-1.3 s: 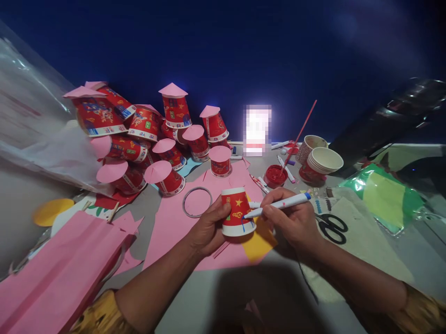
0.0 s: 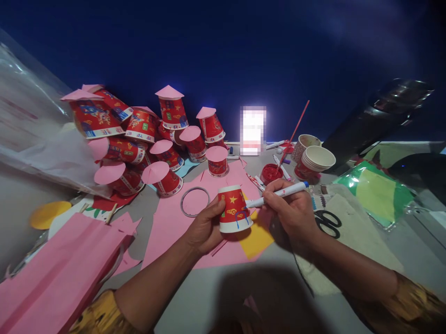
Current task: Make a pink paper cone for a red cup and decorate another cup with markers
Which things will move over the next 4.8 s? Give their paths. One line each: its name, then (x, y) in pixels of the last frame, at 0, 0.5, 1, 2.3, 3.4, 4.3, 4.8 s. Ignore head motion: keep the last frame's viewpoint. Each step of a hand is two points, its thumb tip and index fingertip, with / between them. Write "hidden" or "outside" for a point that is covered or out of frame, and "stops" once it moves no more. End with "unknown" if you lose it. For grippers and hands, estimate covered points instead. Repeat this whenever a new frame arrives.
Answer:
white marker with blue end: (277, 194) (275, 198) (276, 197) (273, 198) (274, 203) (274, 203) (272, 209)
right hand: (262, 193)/(263, 200) (259, 196)/(262, 203) (259, 196)/(262, 203) (258, 198)/(262, 204) (257, 204)/(261, 209) (255, 204)/(260, 209) (253, 210)/(259, 217)

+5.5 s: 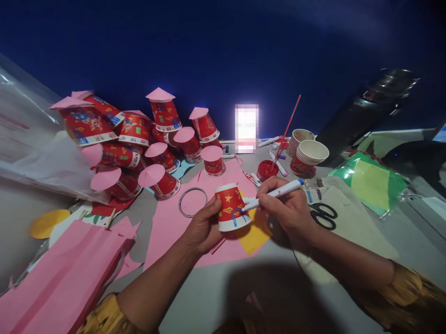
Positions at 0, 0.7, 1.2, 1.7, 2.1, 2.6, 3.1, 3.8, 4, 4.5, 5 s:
white marker with blue end: (273, 195) (271, 193) (268, 201) (267, 200) (268, 200) (269, 197) (269, 199) (268, 199) (269, 201) (267, 203) (266, 204)
left hand: (224, 198)/(232, 190) (219, 198)/(236, 191) (219, 199)/(236, 192) (220, 199)/(236, 193) (220, 200)/(237, 194) (221, 201)/(240, 197) (222, 202)/(242, 197) (223, 200)/(239, 197) (223, 199)/(239, 196) (223, 199)/(239, 196) (226, 200)/(238, 193)
right hand: (255, 196)/(258, 200) (257, 198)/(257, 199) (253, 207)/(254, 208) (252, 206)/(254, 207) (253, 206)/(254, 207) (253, 204)/(254, 205) (252, 204)/(254, 205) (252, 208)/(254, 209) (252, 209)/(254, 209) (251, 211)/(253, 212) (250, 213)/(252, 212)

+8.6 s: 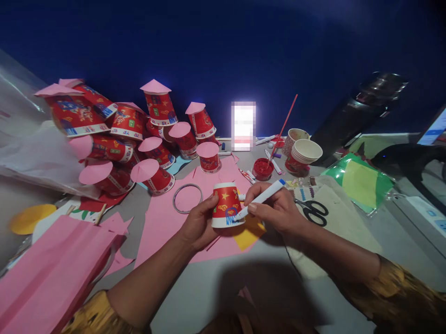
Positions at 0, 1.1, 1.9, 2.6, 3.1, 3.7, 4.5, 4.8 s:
white marker with blue end: (260, 199) (264, 195) (264, 196) (264, 198) (263, 199) (266, 196) (262, 201) (269, 185)
right hand: (243, 206)/(247, 206) (248, 200)/(250, 202) (247, 203)/(249, 205) (247, 204)/(249, 205) (247, 204)/(249, 206) (249, 203)/(250, 205) (248, 207)/(251, 208) (260, 186)/(259, 189)

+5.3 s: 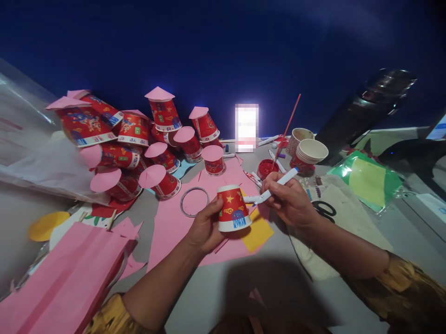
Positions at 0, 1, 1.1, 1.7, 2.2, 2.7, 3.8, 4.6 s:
red paper cup with blue drawing: (233, 208) (228, 199) (228, 197) (215, 189) (222, 195) (224, 200) (229, 211) (232, 219)
white marker with blue end: (275, 186) (280, 217) (278, 214) (269, 228) (259, 234) (262, 228) (277, 194) (287, 214)
left hand: (225, 198)/(233, 191) (224, 199)/(220, 178) (228, 200)/(220, 176) (206, 188)/(202, 183) (213, 191)/(215, 179) (213, 189)/(228, 186) (226, 203)/(230, 192) (231, 207)/(238, 198)
right hand: (267, 184)/(269, 190) (269, 221)/(269, 223) (272, 217)/(266, 217) (273, 247)/(254, 230) (258, 234)/(251, 236) (260, 233)/(254, 230) (260, 195)/(259, 198) (265, 210)/(264, 208)

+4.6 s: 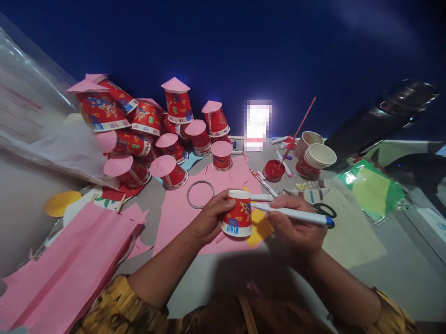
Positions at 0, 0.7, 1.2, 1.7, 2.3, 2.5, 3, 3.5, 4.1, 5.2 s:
white marker with blue end: (293, 214) (283, 219) (283, 220) (283, 220) (282, 219) (282, 220) (283, 219) (281, 222) (282, 221) (286, 220)
right hand: (272, 209)/(270, 206) (266, 216)/(260, 213) (266, 215)/(259, 214) (264, 215)/(259, 215) (264, 213)/(259, 217) (265, 215)/(258, 218) (265, 214)/(258, 217) (263, 217)/(258, 221) (263, 217)/(258, 220) (265, 214)/(260, 215)

